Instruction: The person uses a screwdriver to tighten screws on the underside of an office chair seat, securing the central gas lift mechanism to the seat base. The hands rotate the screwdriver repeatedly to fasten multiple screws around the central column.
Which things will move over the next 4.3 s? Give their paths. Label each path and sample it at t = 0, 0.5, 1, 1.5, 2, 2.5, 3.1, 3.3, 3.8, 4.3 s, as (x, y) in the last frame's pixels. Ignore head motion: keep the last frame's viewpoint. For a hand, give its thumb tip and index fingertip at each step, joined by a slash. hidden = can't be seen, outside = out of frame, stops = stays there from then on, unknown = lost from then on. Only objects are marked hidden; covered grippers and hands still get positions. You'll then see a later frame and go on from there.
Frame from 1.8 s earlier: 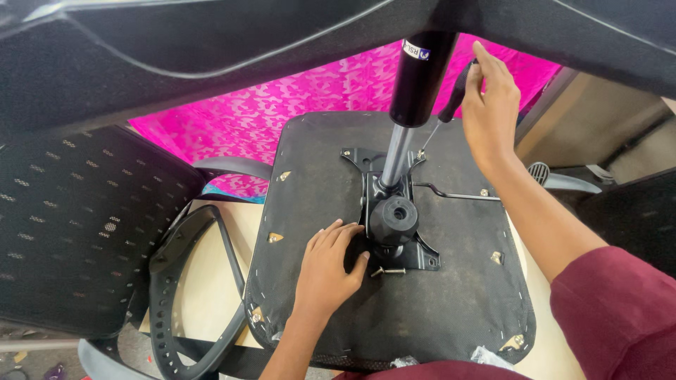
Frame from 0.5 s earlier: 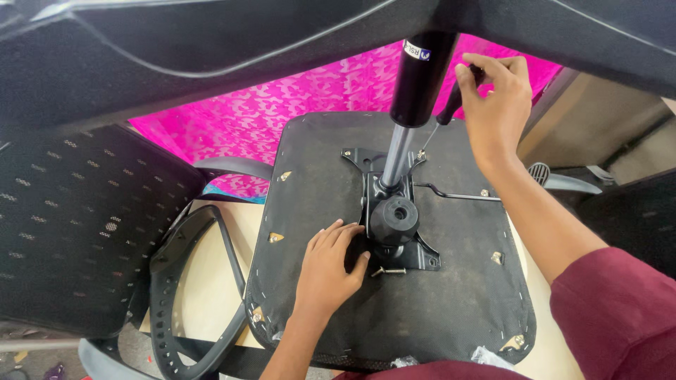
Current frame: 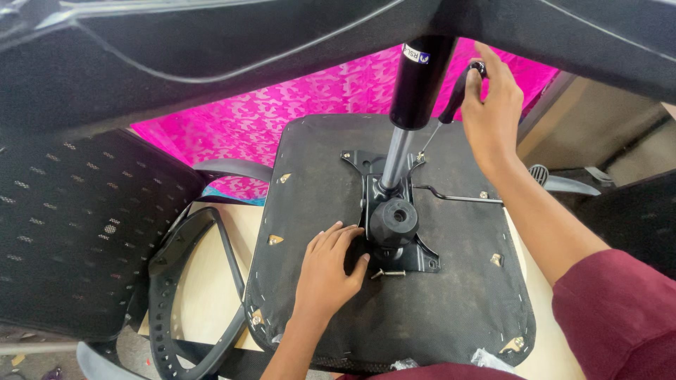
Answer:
right hand: (472, 69)/(478, 43) (466, 69)/(472, 47) (466, 77)/(472, 68) (472, 71)/(479, 45) (462, 63)/(467, 44) (459, 79)/(469, 61) (474, 64)/(474, 45) (468, 70)/(474, 55) (463, 73)/(468, 54) (463, 72)/(469, 52)

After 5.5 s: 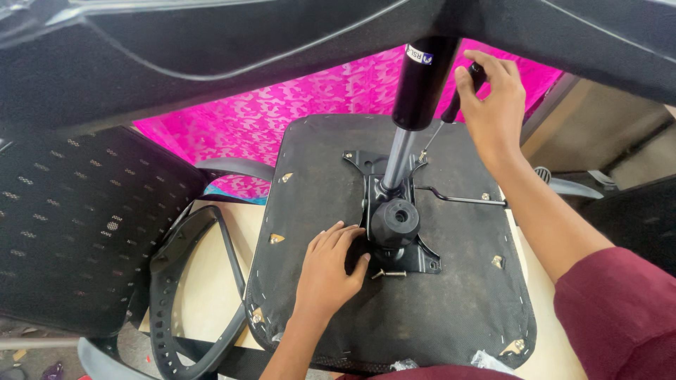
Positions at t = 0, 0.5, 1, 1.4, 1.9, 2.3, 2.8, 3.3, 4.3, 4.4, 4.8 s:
black-handled screwdriver: (451, 112) (457, 115) (456, 114) (457, 114) (462, 115) (459, 115) (459, 114) (483, 128) (445, 177) (445, 177) (459, 181)
silver screw: (424, 156) (424, 158) (423, 158) (424, 158) (424, 157) (423, 158) (424, 158) (423, 157) (424, 146) stops
right hand: (464, 75)/(470, 54) (480, 76)/(476, 61) (475, 73)/(487, 55) (481, 70)/(485, 59) (478, 79)/(492, 60) (476, 73)/(488, 55) (478, 76)/(486, 53) (517, 69)/(516, 64) (439, 138)/(431, 150) (437, 138)/(432, 149) (435, 135)/(437, 140)

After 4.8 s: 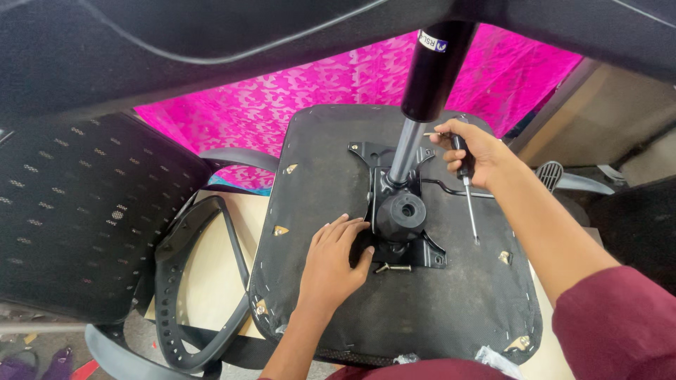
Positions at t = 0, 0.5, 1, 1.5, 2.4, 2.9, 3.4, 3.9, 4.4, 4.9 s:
black-handled screwdriver: (466, 175) (479, 218) (465, 237) (463, 241) (439, 207) (356, 149) (331, 126) (332, 118) (340, 113) (353, 109)
silver screw: (431, 134) (407, 189) (387, 212) (380, 266) (374, 271) stops
left hand: (369, 249)/(365, 225) (372, 229)/(367, 213) (384, 223)/(376, 209) (374, 268)/(372, 259) (354, 230)/(351, 223) (363, 170)/(340, 119) (333, 120)/(308, 90) (334, 109)/(311, 77) (341, 87)/(333, 57) (369, 80)/(361, 62)
right hand: (442, 128)/(444, 133) (427, 185)/(428, 188) (404, 219)/(404, 217) (391, 214)/(383, 203) (413, 142)/(384, 128) (334, 155)/(342, 112) (348, 196)/(366, 202) (351, 192)/(369, 205) stops

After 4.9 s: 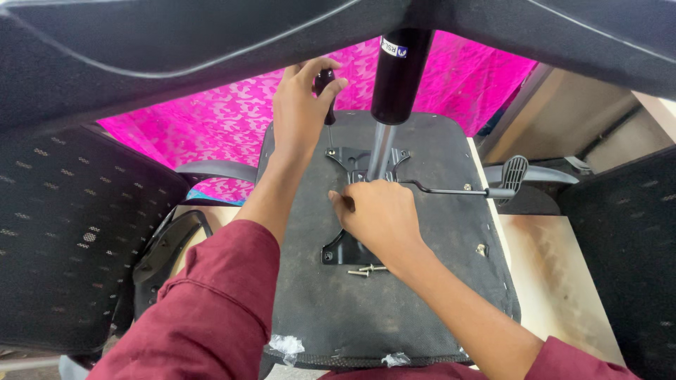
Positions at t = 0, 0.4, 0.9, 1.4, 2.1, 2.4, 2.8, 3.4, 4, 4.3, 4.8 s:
left hand: (343, 85)/(334, 68) (346, 86)/(339, 68) (347, 81)/(342, 68) (337, 71)/(336, 52) (343, 86)/(339, 62) (343, 86)/(342, 59) (343, 85)/(341, 60) (337, 73)/(336, 49) (340, 89)/(337, 66) (343, 82)/(343, 60) (339, 87)/(333, 63)

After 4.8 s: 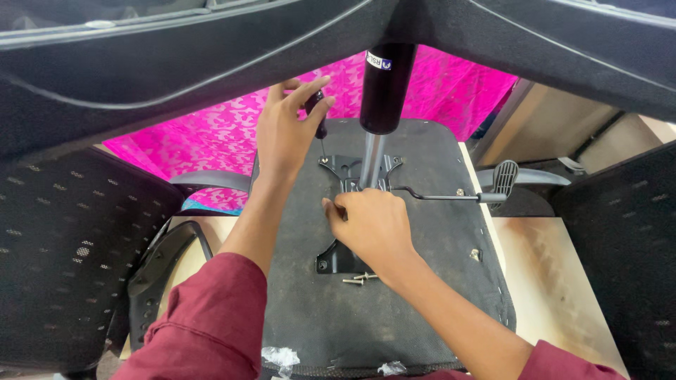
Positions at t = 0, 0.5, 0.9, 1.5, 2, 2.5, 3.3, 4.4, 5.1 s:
left hand: (327, 102)/(321, 80) (323, 98)/(321, 71) (324, 93)/(324, 67) (328, 102)/(326, 80) (323, 95)/(317, 68) (321, 93)/(323, 64) (328, 93)/(329, 66) (330, 97)/(324, 72) (326, 101)/(318, 79)

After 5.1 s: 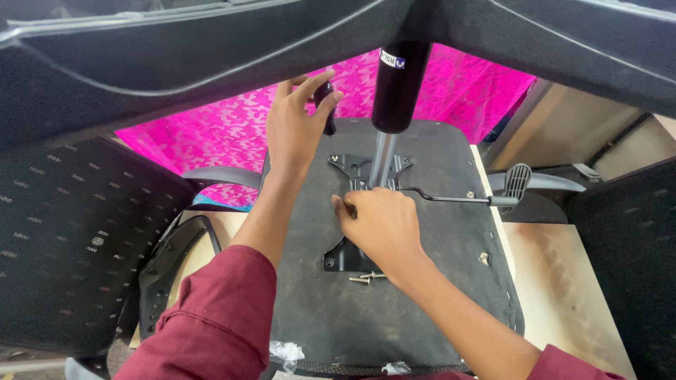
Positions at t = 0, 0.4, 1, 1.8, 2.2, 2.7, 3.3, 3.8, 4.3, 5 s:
left hand: (336, 97)/(329, 74) (340, 95)/(332, 73) (338, 87)/(339, 65) (341, 92)/(342, 66) (345, 96)/(345, 67) (339, 96)/(333, 78) (341, 86)/(342, 59) (339, 99)/(333, 74) (334, 90)/(328, 69) (342, 99)/(337, 75)

